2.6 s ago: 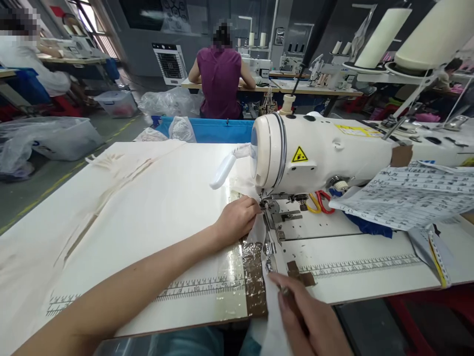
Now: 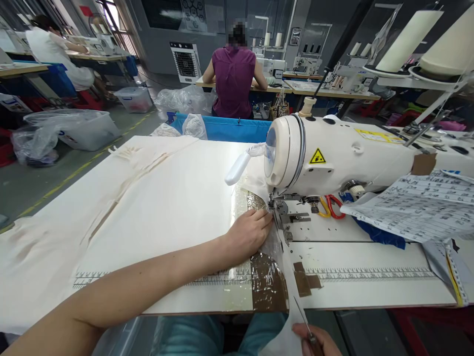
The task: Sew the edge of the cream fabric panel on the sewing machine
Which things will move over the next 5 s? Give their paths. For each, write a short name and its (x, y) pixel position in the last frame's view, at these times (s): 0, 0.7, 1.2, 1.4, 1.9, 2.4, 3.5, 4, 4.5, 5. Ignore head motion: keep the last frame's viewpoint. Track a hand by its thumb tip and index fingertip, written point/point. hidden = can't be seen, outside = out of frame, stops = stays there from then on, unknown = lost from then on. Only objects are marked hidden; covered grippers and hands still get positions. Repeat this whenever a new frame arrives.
cream fabric panel: (289, 302) (283, 297) (279, 291) (277, 284) (273, 270) (271, 262) (272, 255) (267, 240) (266, 240) (265, 236)
wooden-handled awl: hidden hidden hidden (303, 282) (294, 262) (290, 253) (291, 254) (284, 236) (282, 233) (282, 231)
left hand: (265, 230)/(271, 223) (262, 222)/(272, 216) (266, 219)/(273, 220) (263, 215)/(271, 214) (261, 218)/(271, 214) (263, 223)/(269, 217) (264, 211)/(267, 213) (266, 206)/(268, 212) (266, 206)/(268, 213) (261, 208)/(266, 210)

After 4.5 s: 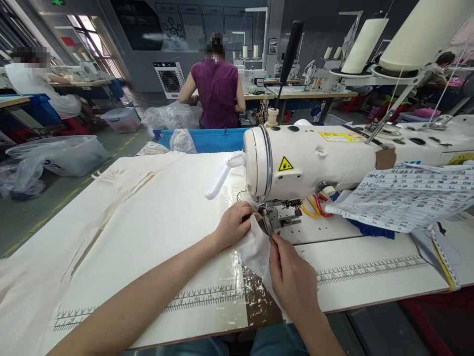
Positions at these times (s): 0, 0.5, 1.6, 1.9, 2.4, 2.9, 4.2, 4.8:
cream fabric panel: (257, 249) (256, 245) (268, 283) (268, 282) (269, 283) (271, 273) (262, 257) (255, 231)
wooden-handled awl: (272, 240) (272, 238) (289, 287) (295, 304) (290, 286) (283, 278) (286, 276) (315, 280)
left hand: (255, 214)/(258, 220) (250, 216)/(256, 217) (256, 237)/(266, 225) (257, 238)/(267, 225) (260, 243)/(266, 225) (262, 253)/(268, 232) (264, 247)/(265, 228) (263, 253)/(265, 232)

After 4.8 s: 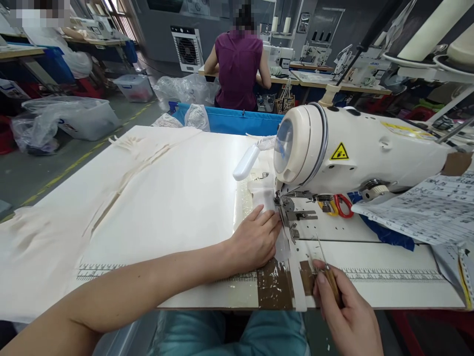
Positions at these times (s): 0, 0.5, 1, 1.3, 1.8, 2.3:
cream fabric panel: (271, 220) (265, 202) (263, 196) (262, 194) (263, 190) (263, 188)
wooden-handled awl: (330, 277) (331, 275) (332, 274) (325, 274) (283, 249) (279, 238)
left hand: (278, 242)/(281, 223) (279, 246)/(280, 228) (279, 244)/(280, 226) (278, 236)/(279, 218) (274, 226)/(272, 220) (272, 224)/(273, 215)

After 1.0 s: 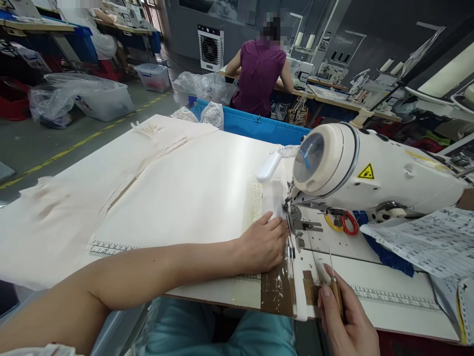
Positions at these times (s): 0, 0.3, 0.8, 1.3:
wooden-handled awl: (335, 287) (330, 286) (290, 255) (287, 245)
left hand: (285, 251)/(287, 233) (284, 242)/(287, 225) (282, 233)/(279, 226) (280, 230)/(281, 221)
right hand: (323, 283)/(324, 265) (322, 282)/(323, 269) (286, 251)/(281, 239) (286, 246)/(282, 234)

